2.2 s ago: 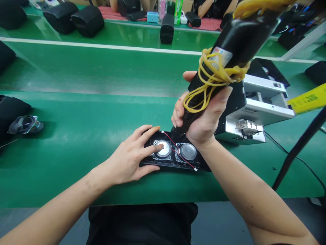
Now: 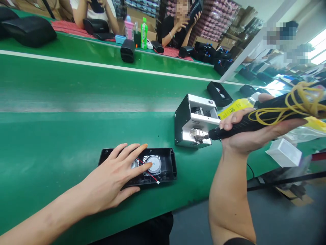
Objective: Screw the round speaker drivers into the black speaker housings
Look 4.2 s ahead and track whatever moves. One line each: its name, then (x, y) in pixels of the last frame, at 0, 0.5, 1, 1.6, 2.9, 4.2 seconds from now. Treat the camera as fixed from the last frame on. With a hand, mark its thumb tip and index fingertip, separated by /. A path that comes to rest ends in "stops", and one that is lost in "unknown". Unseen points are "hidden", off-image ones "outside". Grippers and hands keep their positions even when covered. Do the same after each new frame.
black electric screwdriver with yellow cord: (267, 117) (266, 121) (202, 124) (168, 112) (221, 114) (285, 115)
black speaker housing with two drivers: (140, 166) (140, 166) (144, 166) (144, 164) (141, 165) (147, 167)
left hand: (137, 183)/(151, 166) (136, 182)/(151, 168) (131, 188)/(150, 167) (133, 185)/(150, 165) (133, 181)/(151, 167) (124, 182)/(134, 166)
right hand: (324, 118)/(255, 98) (322, 120)/(253, 102) (251, 102)/(204, 89) (186, 113)/(150, 104) (237, 126)/(189, 102) (325, 122)/(250, 112)

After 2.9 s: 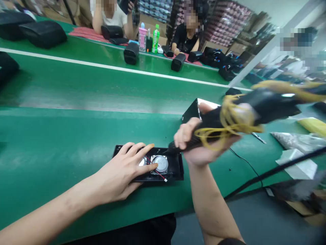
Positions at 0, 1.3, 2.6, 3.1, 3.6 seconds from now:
black electric screwdriver with yellow cord: (234, 119) (298, 124) hidden (150, 104) (144, 106)
black speaker housing with two drivers: (149, 163) (162, 167) (124, 177) (125, 174) (119, 174)
left hand: (141, 177)/(158, 166) (134, 178)/(143, 163) (138, 176)/(140, 155) (147, 175)/(135, 152) (146, 174)/(134, 153)
right hand: (250, 130)/(203, 107) outside/(261, 118) unknown

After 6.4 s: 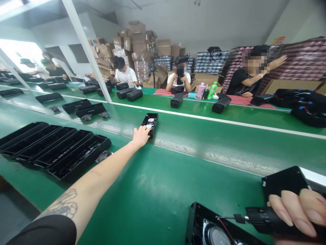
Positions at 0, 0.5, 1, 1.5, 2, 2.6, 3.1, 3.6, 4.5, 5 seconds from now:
black electric screwdriver with yellow cord: hidden (323, 220) outside (321, 241) (271, 210) (260, 196) (255, 193) (255, 195) hidden hidden
black speaker housing with two drivers: (222, 230) (222, 230) (222, 230) outside outside outside outside outside outside outside
left hand: (154, 136)/(152, 130) (175, 177)/(177, 171) (220, 235)/(215, 236) outside/(202, 203) outside/(205, 211) outside/(203, 213) outside/(202, 212) outside/(202, 208) (206, 235)/(202, 194) outside

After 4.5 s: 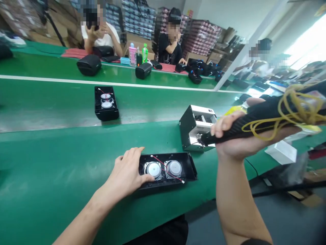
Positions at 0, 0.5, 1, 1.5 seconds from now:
black electric screwdriver with yellow cord: (267, 119) (266, 116) (260, 117) (261, 147)
left hand: (149, 174)/(143, 149) (168, 169)/(174, 164) (171, 184)/(178, 171) (165, 185)/(176, 170)
right hand: (310, 121)/(245, 102) (293, 119)/(244, 113) (290, 120)/(245, 109) (313, 146)/(266, 122)

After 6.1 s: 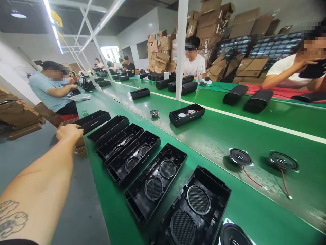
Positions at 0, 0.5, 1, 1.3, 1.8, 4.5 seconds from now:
round speaker driver with wire: (240, 158) (240, 158) (240, 158) (243, 159) hidden (274, 235)

